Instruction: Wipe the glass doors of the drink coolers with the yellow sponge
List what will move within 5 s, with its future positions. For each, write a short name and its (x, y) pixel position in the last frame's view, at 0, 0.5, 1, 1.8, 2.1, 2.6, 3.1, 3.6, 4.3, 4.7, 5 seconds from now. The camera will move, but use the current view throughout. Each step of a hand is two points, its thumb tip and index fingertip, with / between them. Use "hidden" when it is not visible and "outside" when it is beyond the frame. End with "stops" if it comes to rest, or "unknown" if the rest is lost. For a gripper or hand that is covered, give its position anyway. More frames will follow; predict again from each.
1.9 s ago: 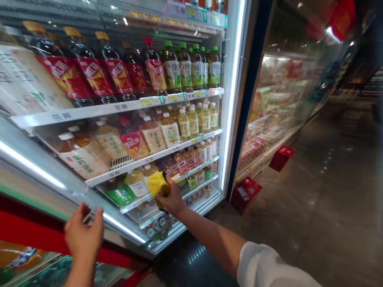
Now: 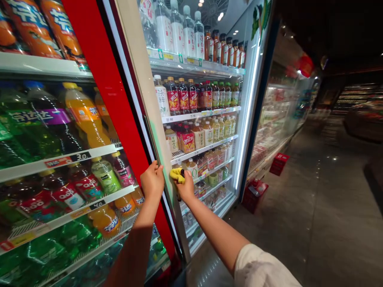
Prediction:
yellow cleaning cloth: (177, 175) (223, 204) (284, 239) outside outside outside outside outside outside outside outside
white-framed glass cooler door: (202, 124) (219, 127) (247, 144) (322, 129) (334, 134) (333, 135) (307, 119) (315, 114) (330, 90) stops
left hand: (161, 166)/(161, 164) (213, 199)/(208, 190) (283, 238)/(298, 219) (324, 227)/(348, 201) (358, 222)/outside (340, 171)/(365, 153) (346, 128)/(361, 108) (361, 113)/(376, 95) outside outside outside
right hand: (175, 181)/(177, 174) (219, 206)/(220, 194) (268, 235)/(281, 219) outside unknown

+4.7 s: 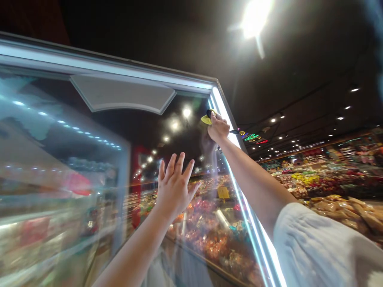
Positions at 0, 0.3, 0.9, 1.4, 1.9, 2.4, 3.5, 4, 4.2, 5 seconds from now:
yellow cleaning cloth: (208, 119) (215, 132) (211, 122) (202, 127) (188, 135) (174, 143) (146, 157) (125, 164) (147, 156) (87, 156)
white-framed glass cooler door: (132, 235) (133, 240) (140, 234) (140, 243) (137, 263) outside outside outside outside outside
left hand: (197, 181)/(193, 161) (192, 166)/(188, 149) (196, 147)/(192, 134) (190, 150)/(186, 136) (177, 158)/(168, 140) (160, 166)/(153, 148) (117, 182)/(114, 158) (95, 188)/(91, 164) (84, 192)/(83, 166) (62, 197)/(57, 170)
right hand: (213, 127)/(211, 115) (221, 139)/(213, 128) (216, 132)/(210, 120) (207, 138)/(200, 125) (195, 148)/(186, 134) (180, 156)/(172, 141) (156, 170)/(144, 159) (135, 176)/(122, 164) (147, 168)/(143, 153) (87, 173)/(86, 153)

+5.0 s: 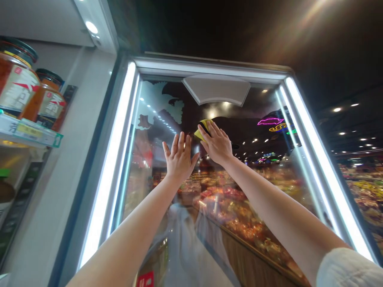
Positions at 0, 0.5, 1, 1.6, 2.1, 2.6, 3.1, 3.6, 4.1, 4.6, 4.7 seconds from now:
yellow cleaning cloth: (203, 129) (196, 128) (190, 125) (171, 136) (165, 138) (155, 141) (141, 141) (137, 143) (132, 147) (132, 151) (138, 164)
white-framed glass cooler door: (212, 223) (212, 226) (212, 228) (212, 232) (217, 240) (216, 245) (215, 240) (216, 245) (219, 247) (222, 246) (223, 246)
left hand: (198, 152)/(190, 136) (188, 156)/(179, 139) (180, 163)/(171, 146) (175, 170)/(165, 151) (160, 177)/(153, 158) (150, 172)/(140, 155) (147, 178)/(136, 160) (144, 185)/(130, 165) (138, 194)/(122, 172) (134, 188)/(121, 169) (134, 186)/(121, 168)
right hand: (205, 140)/(201, 127) (197, 138)/(196, 126) (191, 134)/(186, 124) (175, 144)/(169, 135) (167, 146)/(161, 136) (159, 150)/(149, 141) (146, 151)/(137, 144) (138, 152)/(128, 146) (130, 155)/(123, 150) (134, 161)/(126, 154) (140, 171)/(129, 165)

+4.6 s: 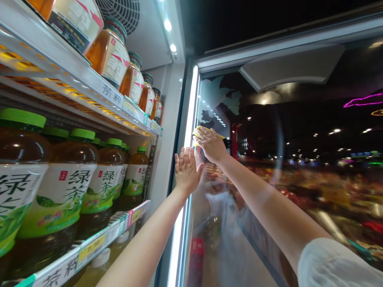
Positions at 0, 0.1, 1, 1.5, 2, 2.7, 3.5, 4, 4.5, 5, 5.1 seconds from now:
yellow cleaning cloth: (198, 136) (203, 146) (256, 131) (280, 124) (311, 122) (338, 138) outside outside outside outside outside
white-framed glass cooler door: (284, 227) (286, 227) (292, 227) (285, 218) (291, 211) (294, 210) (292, 199) (296, 191) (307, 191) (315, 194) (319, 197)
left hand: (202, 163)/(192, 148) (202, 161)/(193, 147) (235, 150)/(229, 135) (254, 150)/(248, 134) (265, 147)/(260, 129) (302, 151)/(298, 131) (345, 156)/(339, 134) (366, 159)/(361, 135) outside/(375, 138) outside outside
right hand: (200, 143)/(194, 138) (205, 151)/(197, 146) (259, 142)/(250, 130) (279, 137)/(274, 123) (307, 133)/(303, 118) (346, 152)/(335, 135) outside outside outside outside outside

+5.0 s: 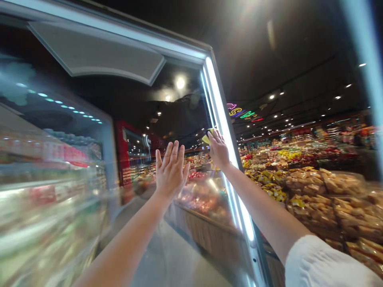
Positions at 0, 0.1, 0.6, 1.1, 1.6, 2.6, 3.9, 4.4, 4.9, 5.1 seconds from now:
yellow cleaning cloth: (210, 138) (209, 145) (207, 151) (215, 164) (204, 162) (169, 176) (106, 169) (95, 172) (64, 192) (6, 221)
white-framed glass cooler door: (120, 219) (120, 223) (122, 228) (112, 230) (102, 237) (77, 269) (99, 271) (98, 280) outside outside
left hand: (188, 163)/(185, 145) (189, 165)/(186, 145) (190, 170)/(187, 152) (184, 175)/(181, 155) (169, 178)/(167, 157) (128, 191)/(124, 167) (56, 218)/(48, 191) (19, 243)/outside outside outside
right hand: (213, 145)/(207, 134) (213, 151)/(206, 139) (211, 156)/(203, 144) (218, 170)/(211, 156) (207, 169)/(199, 156) (172, 183)/(163, 171) (105, 185)/(100, 168) (94, 190)/(82, 172) (64, 211)/(44, 193) (10, 243)/outside

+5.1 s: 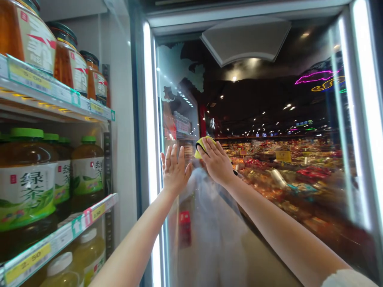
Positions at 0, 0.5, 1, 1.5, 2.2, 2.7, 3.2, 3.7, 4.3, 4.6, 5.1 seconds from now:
yellow cleaning cloth: (203, 147) (189, 143) (178, 144) (169, 146) (172, 170) (175, 175) (192, 169) (217, 168) (248, 163) (242, 154) (256, 151)
white-framed glass cooler door: (248, 199) (248, 198) (248, 196) (247, 196) (253, 200) (256, 198) (258, 200) (258, 198) (255, 192) (255, 186) (251, 181)
left hand: (190, 163)/(183, 148) (180, 163)/(172, 147) (172, 166)/(164, 150) (166, 169)/(159, 153) (160, 175)/(153, 160) (160, 179)/(157, 162) (175, 173)/(171, 156) (198, 174)/(193, 156) (220, 172)/(217, 154) (228, 168)/(226, 151) (243, 168)/(243, 149)
right hand: (206, 158)/(199, 147) (190, 154)/(184, 143) (180, 154)/(172, 146) (171, 155)/(164, 149) (172, 176)/(163, 173) (175, 183)/(166, 177) (194, 179)/(184, 169) (222, 177)/(211, 167) (248, 172)/(240, 160) (243, 166)/(237, 153) (258, 163)/(253, 150)

